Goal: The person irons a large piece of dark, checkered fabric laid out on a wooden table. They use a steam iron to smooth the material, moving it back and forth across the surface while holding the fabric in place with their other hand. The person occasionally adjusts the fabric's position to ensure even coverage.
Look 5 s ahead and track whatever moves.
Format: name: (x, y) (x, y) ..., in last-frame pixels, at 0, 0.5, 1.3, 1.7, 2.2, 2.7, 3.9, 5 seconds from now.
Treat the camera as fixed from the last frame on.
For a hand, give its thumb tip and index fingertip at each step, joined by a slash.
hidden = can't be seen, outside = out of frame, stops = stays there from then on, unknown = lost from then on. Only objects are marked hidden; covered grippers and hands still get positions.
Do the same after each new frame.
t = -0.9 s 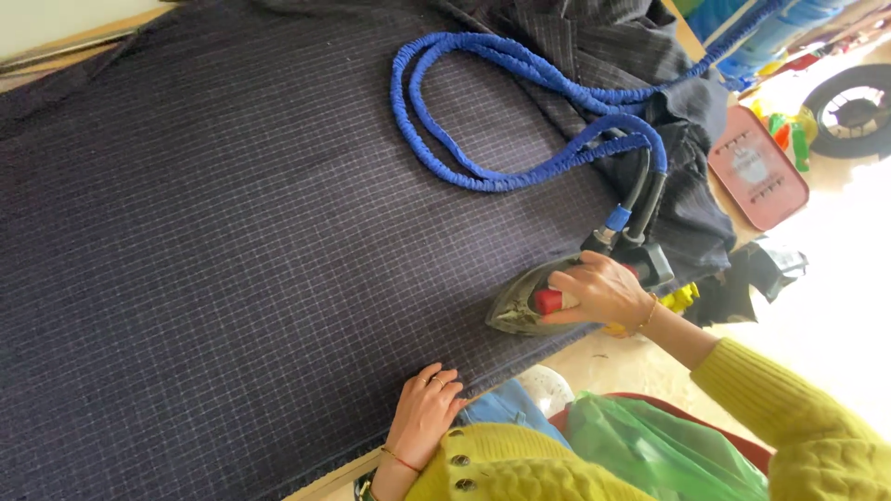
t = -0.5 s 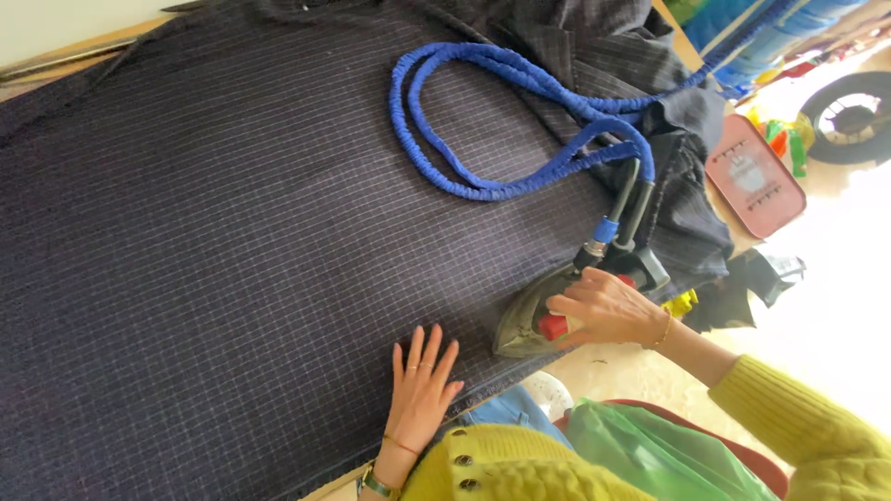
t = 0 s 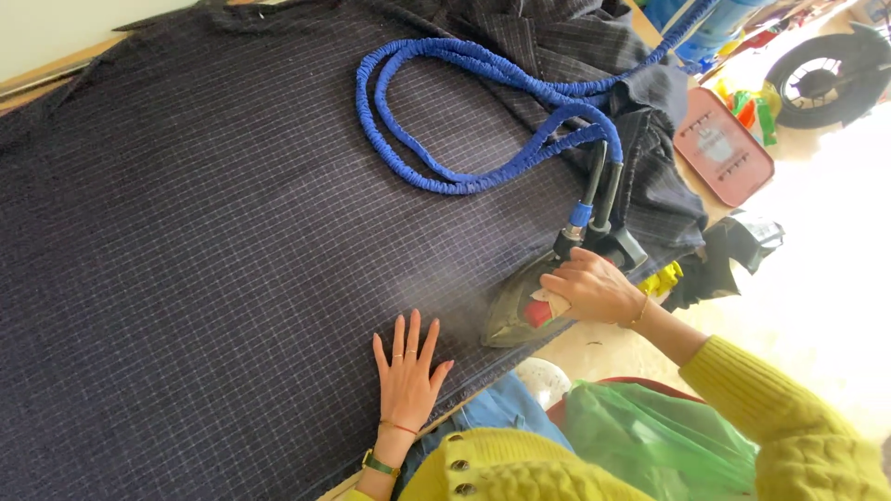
steam iron with red button: (548, 298) (545, 286) (552, 270) (567, 272) (741, 173) (741, 134) hidden hidden
coiled blue steam hose: (462, 120) (462, 120) (462, 120) (462, 120) (462, 120) (504, 110) (524, 77) (534, 78)
left hand: (452, 361)/(437, 320) (452, 364)/(436, 322) (453, 356)/(426, 317) (475, 344)/(450, 302) (471, 342)/(443, 299) (478, 334)/(448, 292) (294, 448)/(240, 450) (48, 254)/(16, 238)
right hand: (535, 296)/(555, 292) (535, 269)/(558, 277) (546, 264)/(564, 267) (566, 262)/(575, 262) (747, 146)/(744, 142) (790, 105)/(764, 110) (516, 107)/(507, 91) (355, 65)/(342, 36)

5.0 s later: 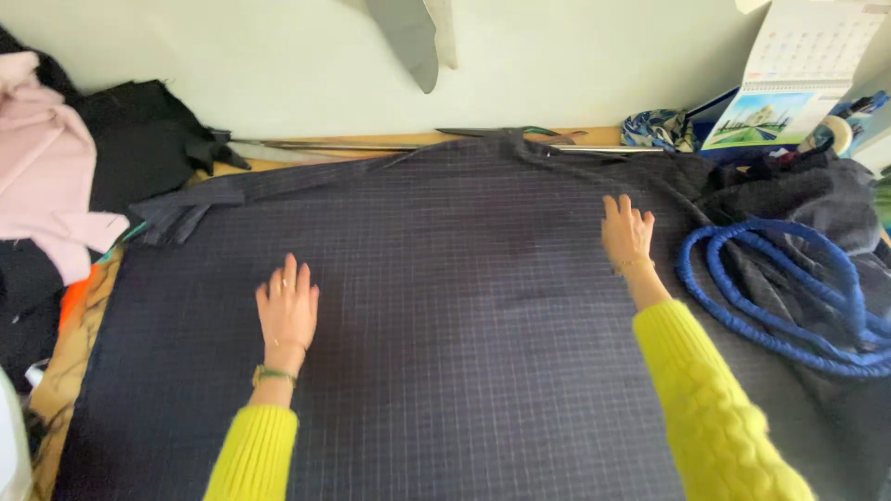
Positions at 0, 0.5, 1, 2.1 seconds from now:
dark checkered fabric: (466, 327) (453, 288) (445, 291) (452, 280)
left hand: (317, 288)/(305, 268) (297, 177)/(302, 167) (285, 163)/(284, 154) (306, 232)/(283, 212)
right hand: (605, 222)/(607, 198) (575, 157)/(577, 151) (570, 148)/(569, 136) (597, 254)/(597, 231)

